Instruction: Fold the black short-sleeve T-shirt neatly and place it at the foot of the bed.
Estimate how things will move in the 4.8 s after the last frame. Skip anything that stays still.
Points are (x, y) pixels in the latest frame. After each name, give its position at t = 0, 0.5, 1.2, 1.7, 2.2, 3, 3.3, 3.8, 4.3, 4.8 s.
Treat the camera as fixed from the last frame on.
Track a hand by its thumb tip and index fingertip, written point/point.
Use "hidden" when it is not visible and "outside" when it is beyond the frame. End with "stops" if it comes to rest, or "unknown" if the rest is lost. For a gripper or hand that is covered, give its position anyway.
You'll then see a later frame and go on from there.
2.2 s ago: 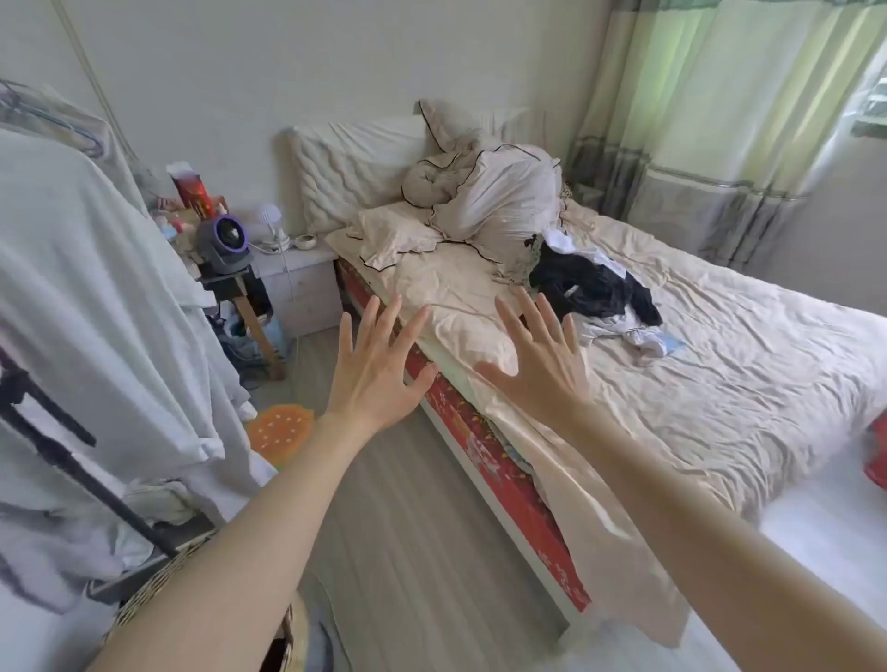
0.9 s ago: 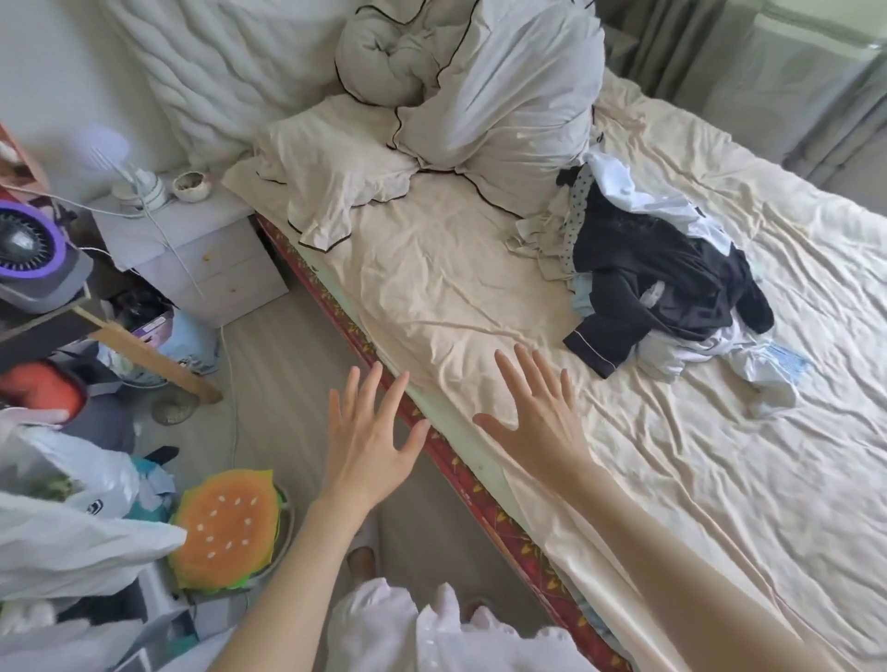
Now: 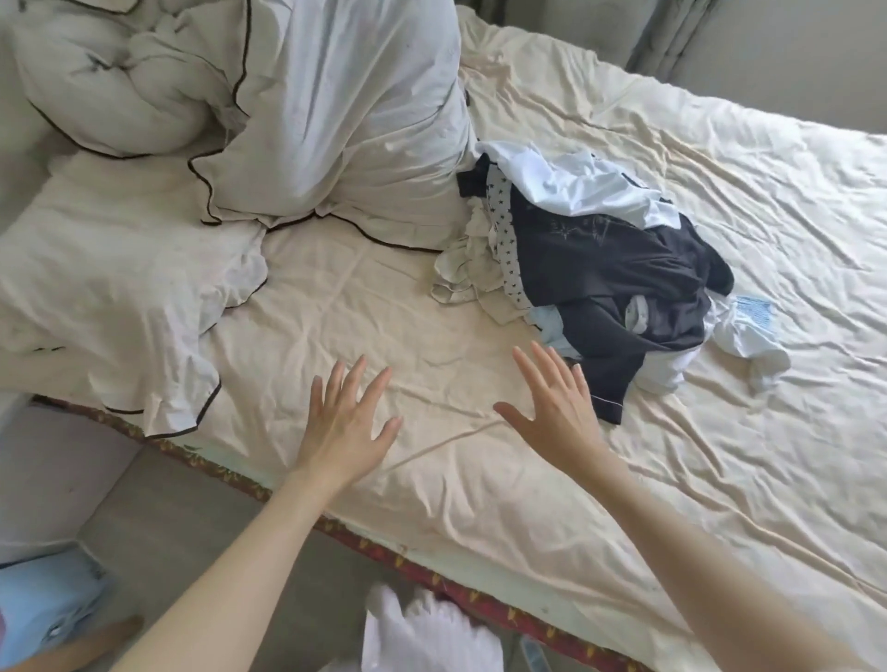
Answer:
black short-sleeve T-shirt with star trim: (589, 260) (589, 260) (580, 267) (552, 326) (503, 381) (507, 382) (527, 347) (483, 450) (452, 557) outside
left hand: (399, 410)/(387, 360) (442, 355)/(441, 324) (503, 292)/(503, 299) (441, 409)/(440, 407) (478, 389)/(481, 375) (560, 317)/(577, 291) (567, 276)/(559, 269) (257, 416)/(305, 415) outside outside
right hand: (496, 399)/(517, 342) (537, 298)/(537, 268) (534, 315)/(528, 311) (478, 412)/(471, 414) (586, 379)/(608, 352) (587, 313)/(583, 303) (622, 256)/(609, 232) (735, 316)/(684, 281) (767, 491)/(768, 487) outside

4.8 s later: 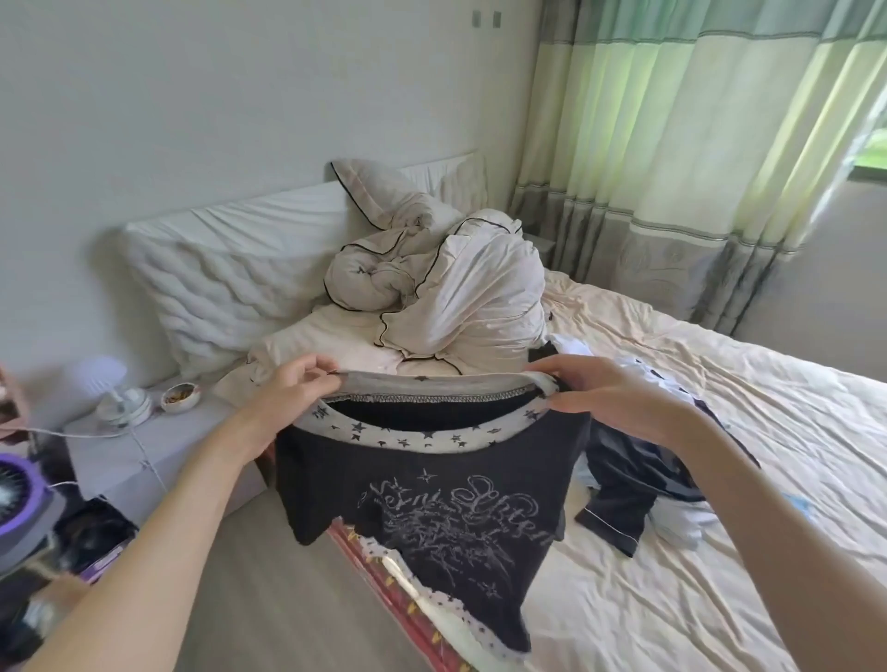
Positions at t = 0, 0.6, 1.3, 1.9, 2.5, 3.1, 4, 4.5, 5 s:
black short-sleeve T-shirt with star trim: (437, 492) (512, 537) (492, 671) outside (491, 528) (481, 499) (480, 509) (475, 504) (469, 502)
left hand: (349, 378)/(346, 377) (361, 418)/(364, 421) (363, 586)/(365, 588) (379, 573)/(375, 578) (421, 438)/(419, 438) (433, 416)/(431, 412) (397, 451)/(394, 451) (385, 450)/(392, 450) (391, 462)/(397, 453)
right hand: (542, 409)/(517, 381) (585, 388)/(588, 397) (595, 553)/(607, 555) (627, 591)/(661, 613) (530, 426)/(541, 428) (516, 412)/(528, 415) (439, 494)/(443, 476) (406, 492)/(407, 468) (413, 481)/(412, 470)

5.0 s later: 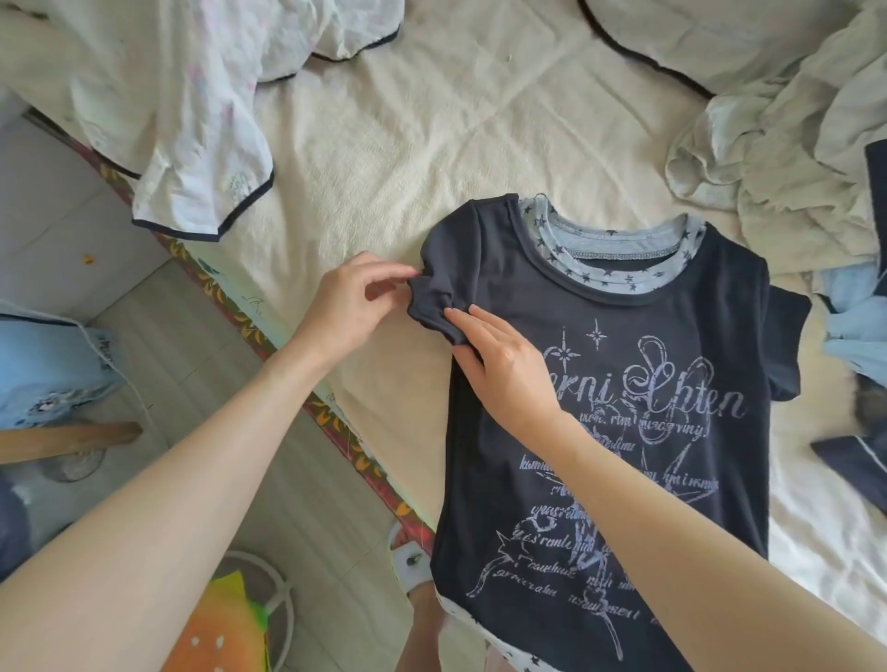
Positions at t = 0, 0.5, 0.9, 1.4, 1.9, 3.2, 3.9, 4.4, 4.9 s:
black short-sleeve T-shirt with star trim: (610, 443) (601, 445) (604, 449) (611, 463) (612, 459) (636, 458) (627, 459) (696, 466) (693, 455)
left hand: (400, 289)/(414, 265) (333, 268)/(351, 244) (364, 260)/(368, 273) (546, 391)/(542, 343) (603, 442)/(591, 375) (599, 426)/(586, 366) (598, 425)/(584, 366) outside/(865, 289) (878, 357)/(855, 314)
right hand: (458, 345)/(455, 315) (418, 375)/(421, 329) (442, 399)/(453, 343) (724, 425)/(734, 399) (780, 365)/(758, 373) (849, 331)/(879, 368) (821, 382)/(810, 382) (811, 385)/(808, 404) (777, 402)/(771, 394)

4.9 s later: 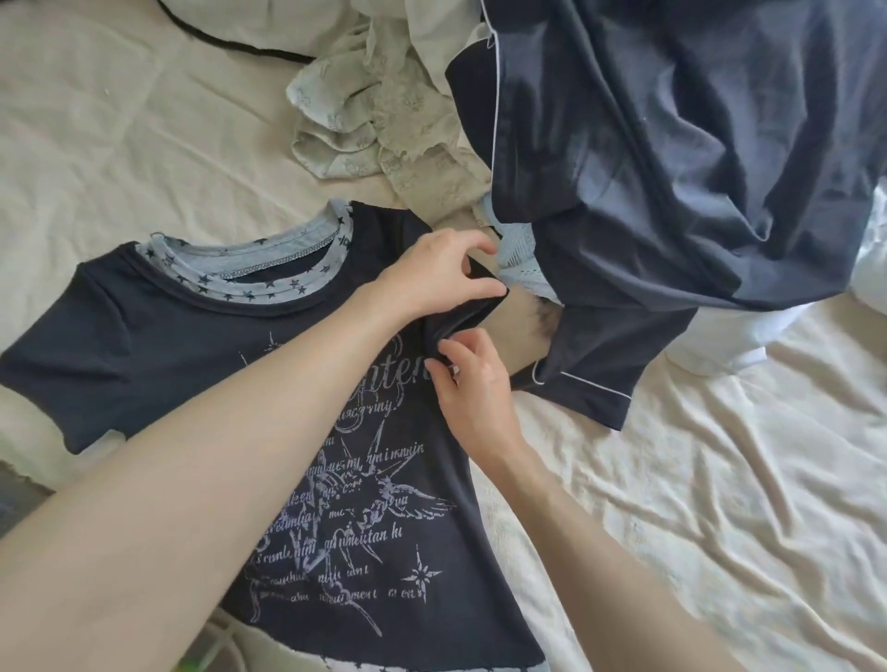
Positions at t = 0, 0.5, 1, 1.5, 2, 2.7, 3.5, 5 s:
black short-sleeve T-shirt with star trim: (333, 443) (334, 442) (332, 445) (317, 453) (314, 451) (318, 448) (311, 446) (280, 460)
left hand: (505, 283)/(496, 243) (468, 255)/(487, 241) (411, 217)/(439, 209) (287, 326)/(300, 303) (357, 228)/(349, 243) (392, 240)/(374, 248) (364, 239)/(356, 264) (23, 351)/(2, 329)
right hand: (432, 357)/(435, 348) (446, 362)/(451, 353) (482, 320)/(472, 318) (399, 407)/(395, 389) (425, 379)/(413, 357) (419, 365)/(402, 353) (407, 378)/(403, 369) (115, 466)/(122, 404)

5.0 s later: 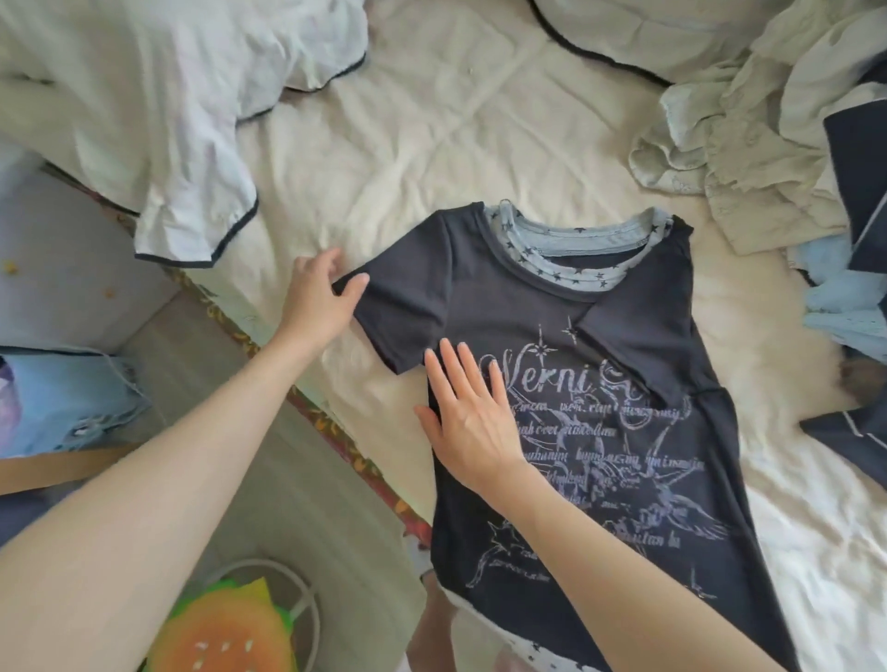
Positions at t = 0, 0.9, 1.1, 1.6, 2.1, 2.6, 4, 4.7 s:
black short-sleeve T-shirt with star trim: (582, 436) (577, 445) (582, 440) (571, 422) (571, 430) (569, 439) (606, 561) (630, 423)
left hand: (362, 273)/(337, 249) (470, 347)/(440, 331) (490, 354)/(453, 338) (435, 351)/(425, 347) (462, 360)/(424, 349) (456, 495)/(454, 494) outside (395, 394)/(395, 394)
right hand: (420, 398)/(431, 343) (533, 370)/(540, 327) (498, 285)/(505, 247) (453, 217)/(465, 226) (516, 332)/(515, 282) (630, 535)/(632, 483) outside outside

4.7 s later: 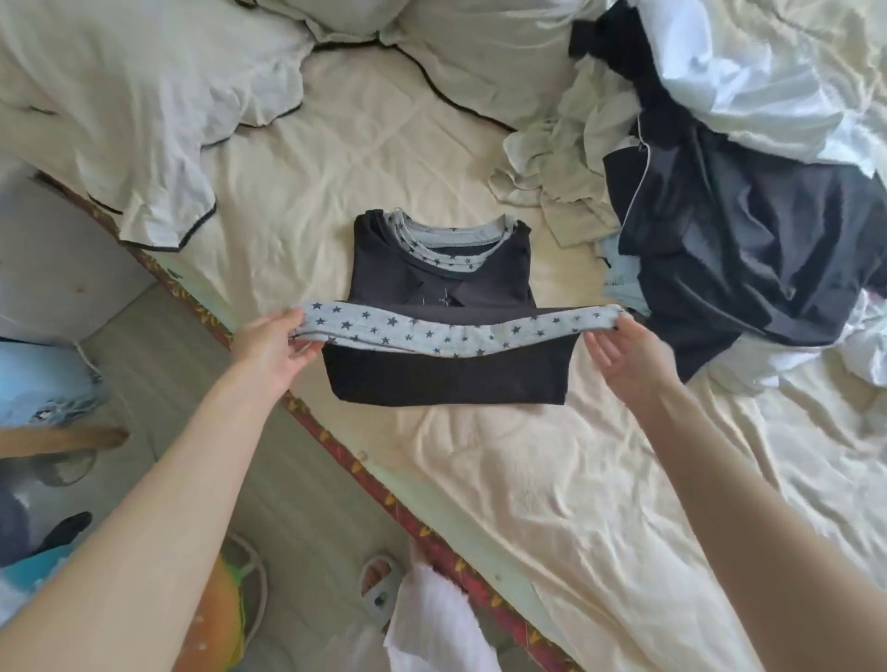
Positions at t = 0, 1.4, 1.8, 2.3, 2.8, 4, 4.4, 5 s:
black short-sleeve T-shirt with star trim: (446, 326) (449, 293) (447, 299) (445, 404) (470, 405) (511, 404) (506, 399) (526, 465)
left hand: (304, 312)/(301, 309) (344, 347)/(329, 345) (340, 360)/(332, 362) (329, 469)/(327, 465) (385, 419)/(378, 416) (455, 508)/(474, 497) (459, 453)/(447, 455) (478, 517)/(476, 524)
right hand: (612, 313)/(604, 313) (547, 357)/(558, 343) (555, 363)/(558, 361) (572, 484)/(575, 477) (506, 464)/(494, 447) (573, 490)/(564, 487) (540, 455)/(555, 465) (579, 515)/(588, 520)

